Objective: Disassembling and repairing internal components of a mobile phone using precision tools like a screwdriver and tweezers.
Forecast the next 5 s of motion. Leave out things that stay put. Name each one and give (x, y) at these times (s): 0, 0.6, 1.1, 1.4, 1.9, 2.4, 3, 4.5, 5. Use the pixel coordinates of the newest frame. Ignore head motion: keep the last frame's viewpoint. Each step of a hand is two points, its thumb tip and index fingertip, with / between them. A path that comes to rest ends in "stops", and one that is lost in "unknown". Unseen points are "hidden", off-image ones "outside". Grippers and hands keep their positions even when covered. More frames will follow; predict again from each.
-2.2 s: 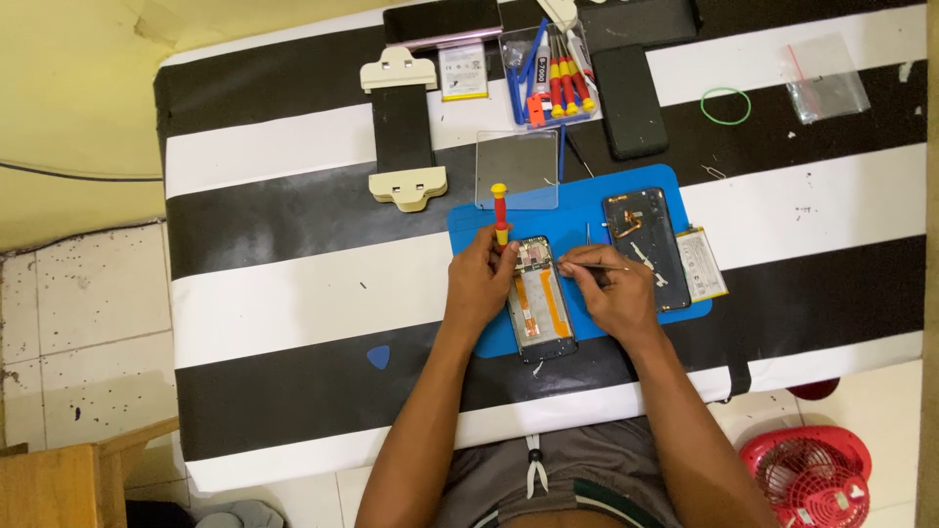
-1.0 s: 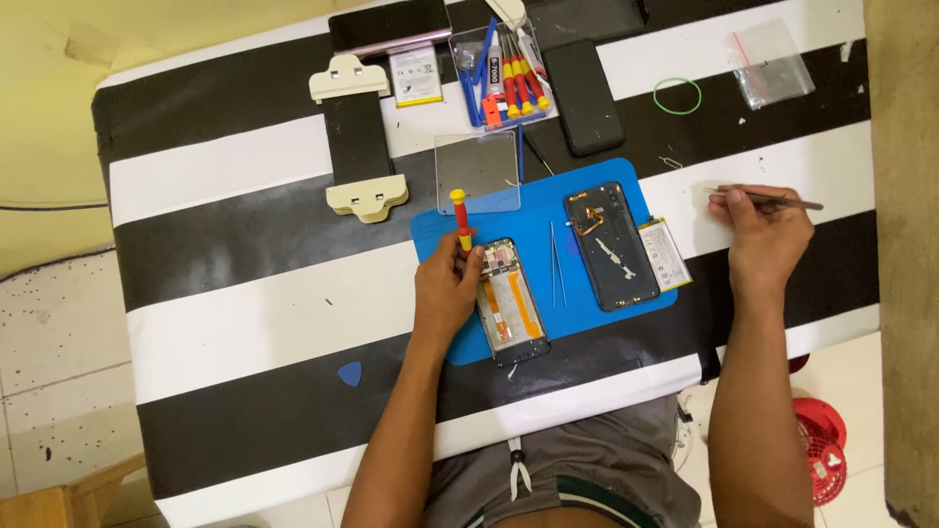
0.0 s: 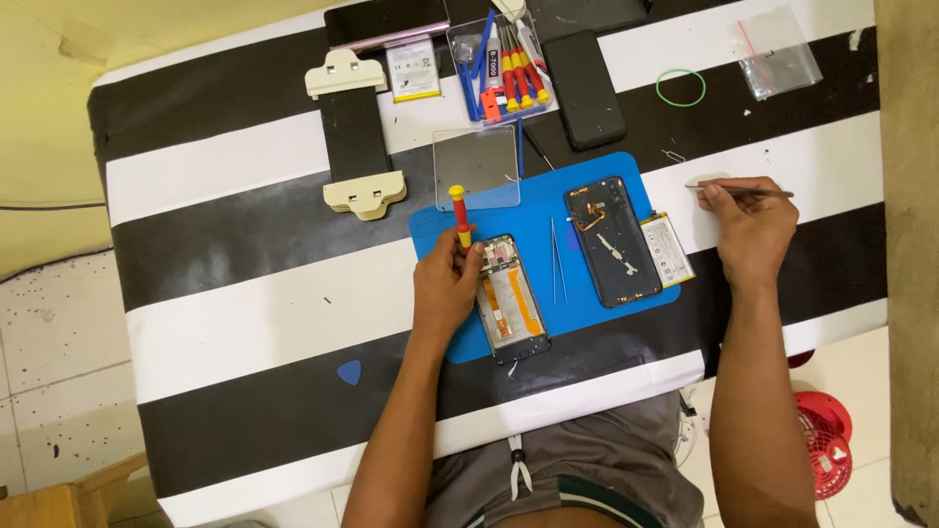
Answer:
red and yellow screwdriver: (462, 219) (462, 218) (461, 218) (461, 218) (461, 218) (433, 219) (418, 230) (427, 227) (426, 226)
dark metal tweezers: (741, 191) (737, 198) (711, 210) (686, 223) (678, 228) (593, 320) (560, 264) (525, 290) (526, 291)
left hand: (479, 245)/(475, 230) (479, 247)/(475, 231) (476, 244)/(471, 230) (475, 245)/(471, 229) (476, 245)/(473, 230) (457, 241)/(457, 227) (446, 244)/(445, 224) stops
right hand: (707, 185)/(711, 187) (703, 189)/(709, 192) (674, 205)/(683, 202) (650, 219)/(656, 219) (632, 227)/(655, 220) (566, 334)/(569, 318) (529, 261)/(525, 245) (502, 277)/(494, 282) (504, 276)/(495, 284)

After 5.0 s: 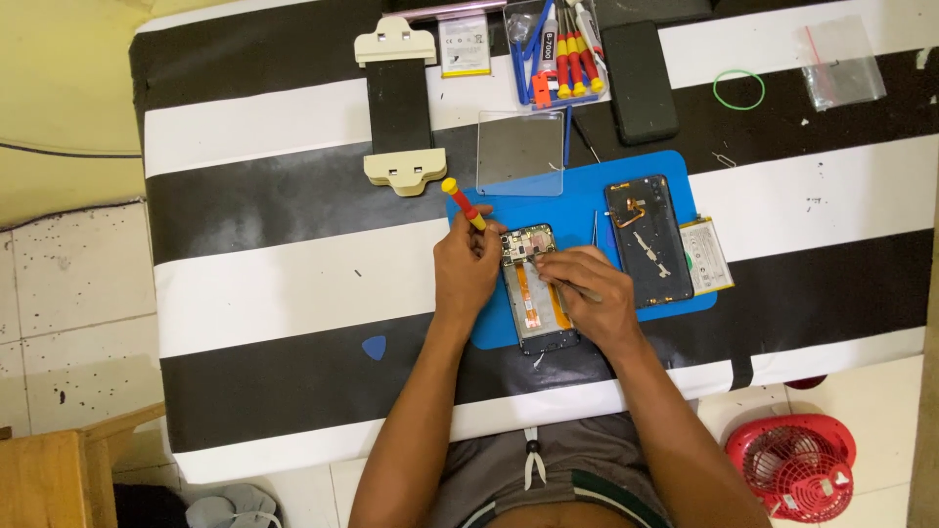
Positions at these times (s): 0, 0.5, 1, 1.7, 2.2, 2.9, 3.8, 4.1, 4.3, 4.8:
red and yellow screwdriver: (467, 208) (466, 207) (441, 209) (453, 208) (459, 208) (461, 209) (467, 208) stops
left hand: (489, 226)/(490, 212) (488, 227)/(491, 212) (470, 221)/(473, 205) (479, 222)/(482, 206) (483, 224)/(485, 208) (485, 226)/(489, 211) stops
right hand: (544, 266)/(534, 273) (550, 268)/(536, 270) (551, 269)/(535, 273) (547, 268)/(534, 274) (545, 267)/(532, 272) (547, 273)/(539, 270) (553, 269)/(565, 274) (543, 274)/(545, 281) stops

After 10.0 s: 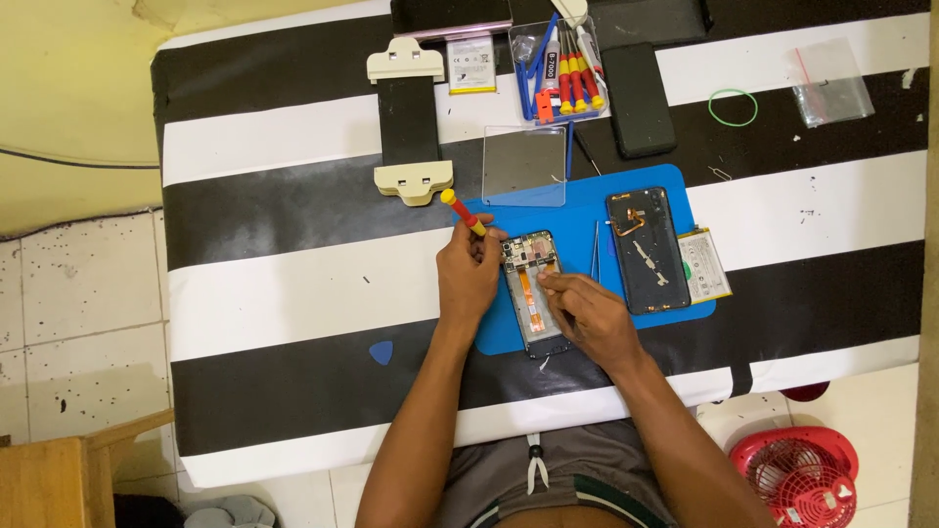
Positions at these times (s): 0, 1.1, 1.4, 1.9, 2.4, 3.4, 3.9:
red and yellow screwdriver: (467, 216) (467, 216) (468, 215) (441, 217) (461, 218) (468, 217) (470, 217)
dark metal tweezers: (562, 309) (563, 306) (561, 305) (562, 307) (567, 304) (587, 285) (568, 291)
left hand: (489, 230)/(491, 222) (490, 231)/(492, 223) (490, 231)/(492, 222) (471, 224)/(477, 215) (486, 229)/(487, 218) stops
right hand: (540, 292)/(552, 306) (545, 286)/(546, 299) (542, 286)/(545, 303) (540, 289)/(547, 305) (547, 289)/(550, 298) (563, 274)/(569, 274) (546, 278)/(545, 280)

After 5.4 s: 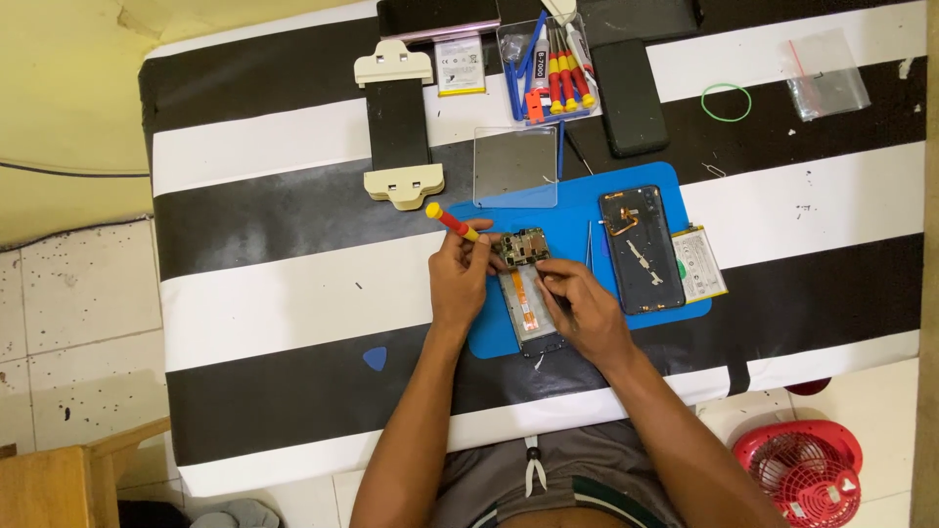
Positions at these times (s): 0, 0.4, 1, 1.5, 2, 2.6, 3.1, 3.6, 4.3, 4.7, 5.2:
red and yellow screwdriver: (458, 226) (458, 224) (459, 220) (461, 220) (462, 221) (464, 221) (461, 221) (496, 235) (481, 268) (593, 284) (625, 314)
dark metal tweezers: (558, 298) (557, 300) (564, 309) (563, 316) (581, 324) (620, 329) (588, 314) hidden hidden (478, 291) (478, 291)
phone motherboard: (521, 248) (523, 251) (524, 252) (527, 257) (549, 270) (581, 262) (565, 237) stops
left hand: (482, 237)/(491, 224) (483, 236)/(492, 225) (483, 237)/(490, 226) (483, 236)/(490, 224) (484, 237)/(491, 226) (485, 238)/(492, 228) (483, 238)/(491, 226) (507, 264)/(507, 240) (478, 294)/(475, 275) (566, 334)/(567, 297) (527, 364)/(565, 308)
right hand: (538, 282)/(542, 288) (535, 282)/(539, 285) (541, 284)/(542, 291) (544, 291)/(546, 299) (562, 299)/(565, 306) (594, 293)/(599, 308) (563, 293)/(568, 295) (562, 325)/(572, 301) (529, 295)/(521, 254) (586, 291)/(603, 247) (629, 312)/(655, 275)

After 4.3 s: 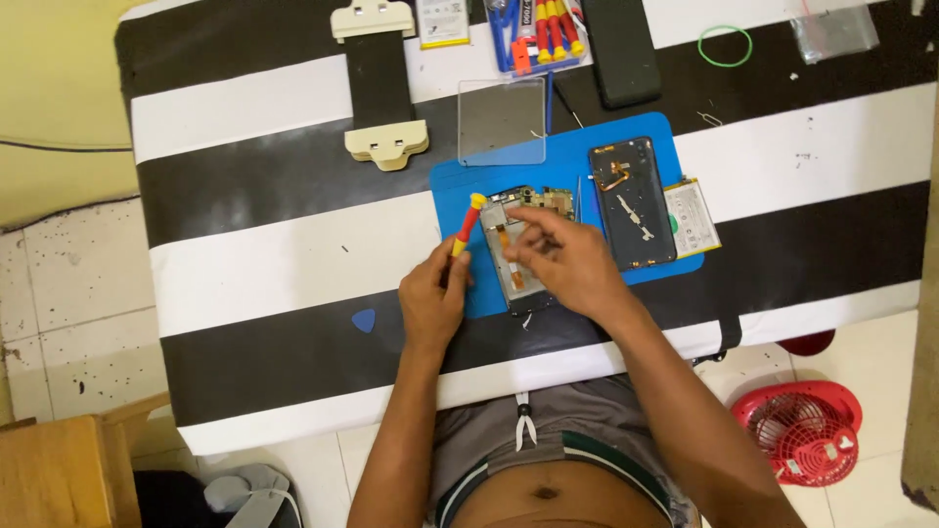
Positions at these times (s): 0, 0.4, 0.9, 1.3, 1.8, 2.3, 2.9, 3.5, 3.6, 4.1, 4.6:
red and yellow screwdriver: (467, 227) (578, 238) (614, 271) (639, 235) (606, 246) (596, 245) (600, 239) (604, 235) (603, 237) (614, 238) (614, 247)
left hand: (464, 254)/(461, 235) (553, 291)/(554, 253) (515, 322)/(552, 265) (528, 297)/(537, 248) (520, 264)/(528, 248) (519, 258)/(529, 245) (485, 181)/(487, 153) (480, 163)/(476, 165) (475, 162)/(474, 162) (476, 158)/(474, 156) (524, 214)/(499, 163)
right hand: (515, 253)/(507, 211) (572, 245)/(588, 199) (618, 268)/(645, 229) (644, 237)/(679, 199) (596, 252)/(627, 218) (587, 257)/(616, 214) (590, 251)/(623, 206) (591, 250)/(625, 205) (591, 250)/(624, 205) (599, 248)/(644, 209) (596, 256)/(645, 220)

